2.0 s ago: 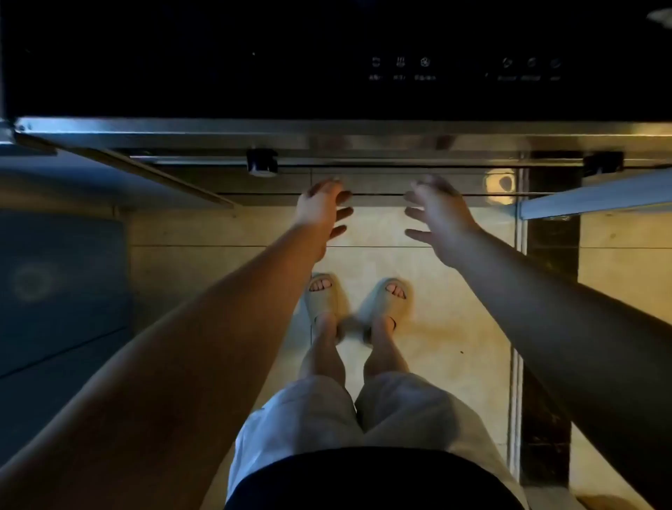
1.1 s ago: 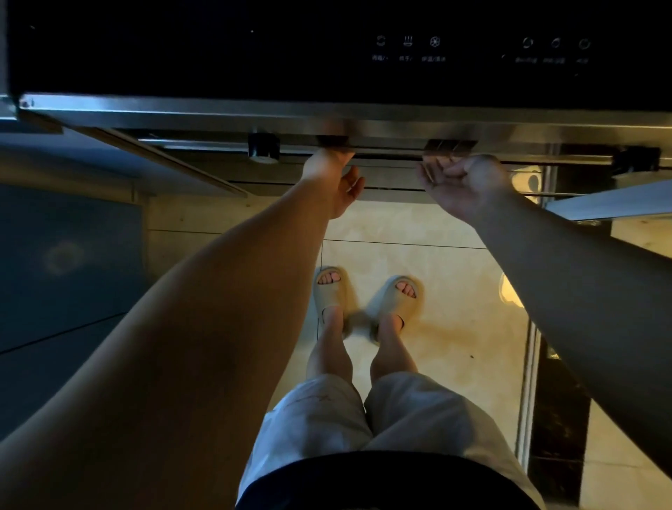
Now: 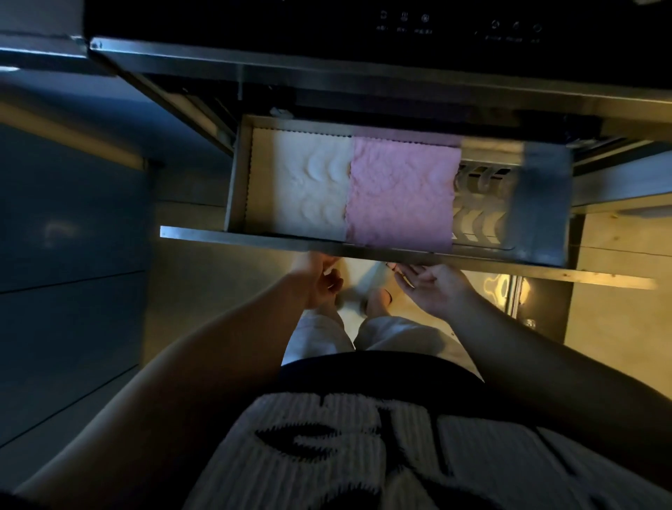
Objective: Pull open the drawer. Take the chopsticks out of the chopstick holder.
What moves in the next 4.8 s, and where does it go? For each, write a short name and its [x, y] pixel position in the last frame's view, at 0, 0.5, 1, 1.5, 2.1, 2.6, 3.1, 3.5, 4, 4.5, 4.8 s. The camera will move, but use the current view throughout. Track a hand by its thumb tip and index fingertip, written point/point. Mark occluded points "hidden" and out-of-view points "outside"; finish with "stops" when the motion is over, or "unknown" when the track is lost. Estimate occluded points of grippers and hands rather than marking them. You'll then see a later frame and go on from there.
left hand: [334, 264]/[338, 258] [330, 268]/[335, 273] [292, 292]/[268, 267] [86, 459]/[31, 439] outside outside outside outside outside outside outside
right hand: [416, 286]/[411, 263] [402, 267]/[391, 269] [335, 274]/[314, 244] [126, 418]/[55, 375] outside outside outside outside outside outside outside

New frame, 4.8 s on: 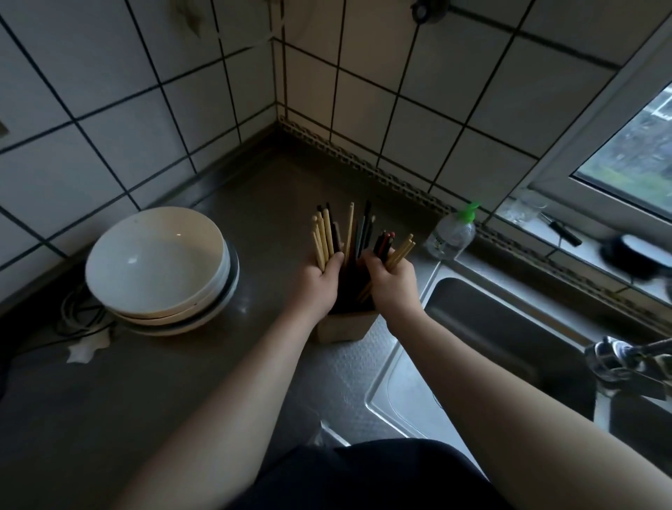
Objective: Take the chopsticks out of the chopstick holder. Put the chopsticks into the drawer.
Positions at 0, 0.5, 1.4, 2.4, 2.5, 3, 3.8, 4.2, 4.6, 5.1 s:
bunch of light wooden chopsticks: [327, 258] [319, 247] [302, 214] outside outside hidden hidden hidden outside outside
bunch of red, black and wooden chopsticks: [381, 265] [395, 271] [515, 237] hidden hidden hidden hidden hidden outside outside
left hand: [338, 252]/[336, 257] [332, 245]/[337, 238] [319, 202]/[320, 166] outside unknown
right hand: [370, 250]/[359, 255] [401, 247]/[391, 241] [561, 195]/[548, 180] unknown

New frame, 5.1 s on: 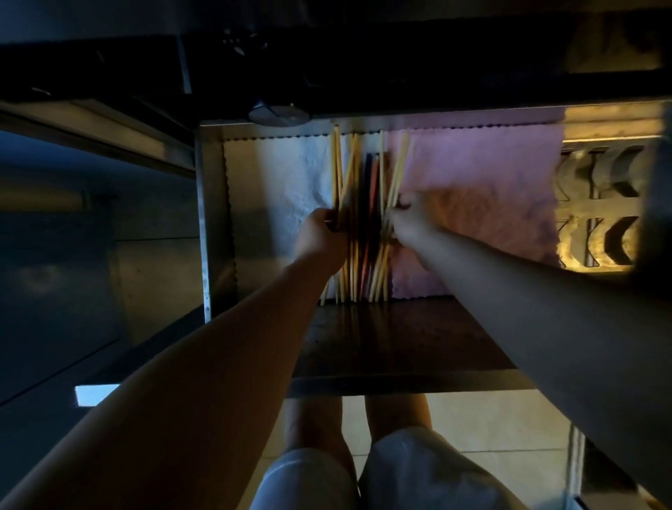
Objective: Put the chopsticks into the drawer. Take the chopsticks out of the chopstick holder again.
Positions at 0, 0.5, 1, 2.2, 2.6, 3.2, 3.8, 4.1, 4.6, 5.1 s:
left hand: [346, 230]/[348, 226] [361, 271]/[322, 237] [363, 372]/[280, 263] unknown
right hand: [385, 211]/[384, 210] [412, 232]/[418, 219] [504, 308]/[496, 194] unknown

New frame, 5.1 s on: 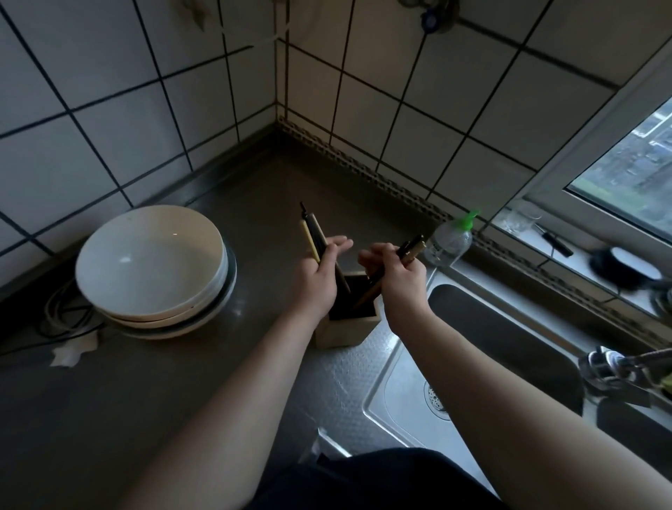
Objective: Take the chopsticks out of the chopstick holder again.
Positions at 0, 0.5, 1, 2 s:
small bunch of black and wooden chopsticks: [324, 256] [331, 229] [486, 336] hidden
bunch of black, teal and wooden chopsticks: [388, 271] [453, 271] outside hidden
left hand: [334, 243]/[353, 244] [348, 215]/[365, 199] [526, 333]/[549, 315] unknown
right hand: [390, 247]/[373, 247] [489, 224]/[465, 215] outside unknown

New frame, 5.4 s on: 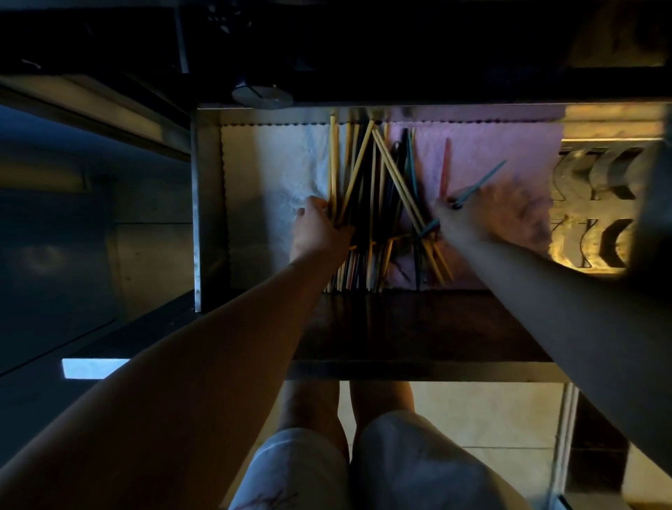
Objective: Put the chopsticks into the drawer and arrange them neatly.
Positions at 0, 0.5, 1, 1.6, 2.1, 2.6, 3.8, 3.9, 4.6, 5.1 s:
left hand: [351, 226]/[328, 206] [340, 221]/[336, 225] [315, 212]/[317, 214] [329, 201]/[331, 215] [308, 223]/[297, 190] [333, 204]/[333, 198] [344, 213]/[343, 215] stops

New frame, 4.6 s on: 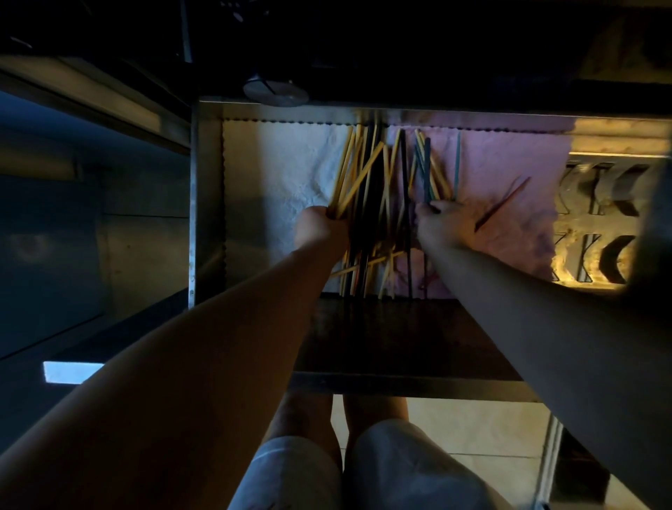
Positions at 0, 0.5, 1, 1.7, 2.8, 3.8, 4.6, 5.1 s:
bunch of light wooden chopsticks: [339, 208] [340, 208] [347, 205] [334, 204] [356, 209] [352, 210] [326, 218] [341, 217]
bunch of black, teal and wooden chopsticks: [434, 205] [443, 199] [442, 191] [445, 204] [474, 206] [471, 198] [435, 214] [420, 204]
left hand: [347, 216]/[346, 225] [345, 219]/[345, 220] [360, 219]/[352, 222] [346, 211]/[348, 217] [370, 216]/[364, 225] [363, 218]/[358, 234] [338, 216]/[342, 222] [365, 223]/[361, 222]
right hand: [420, 199]/[424, 204] [381, 199]/[396, 196] [419, 178]/[415, 198] [417, 183]/[415, 201] [463, 193]/[467, 192] [453, 184]/[472, 180] [405, 201]/[412, 205] [403, 209]/[422, 208]

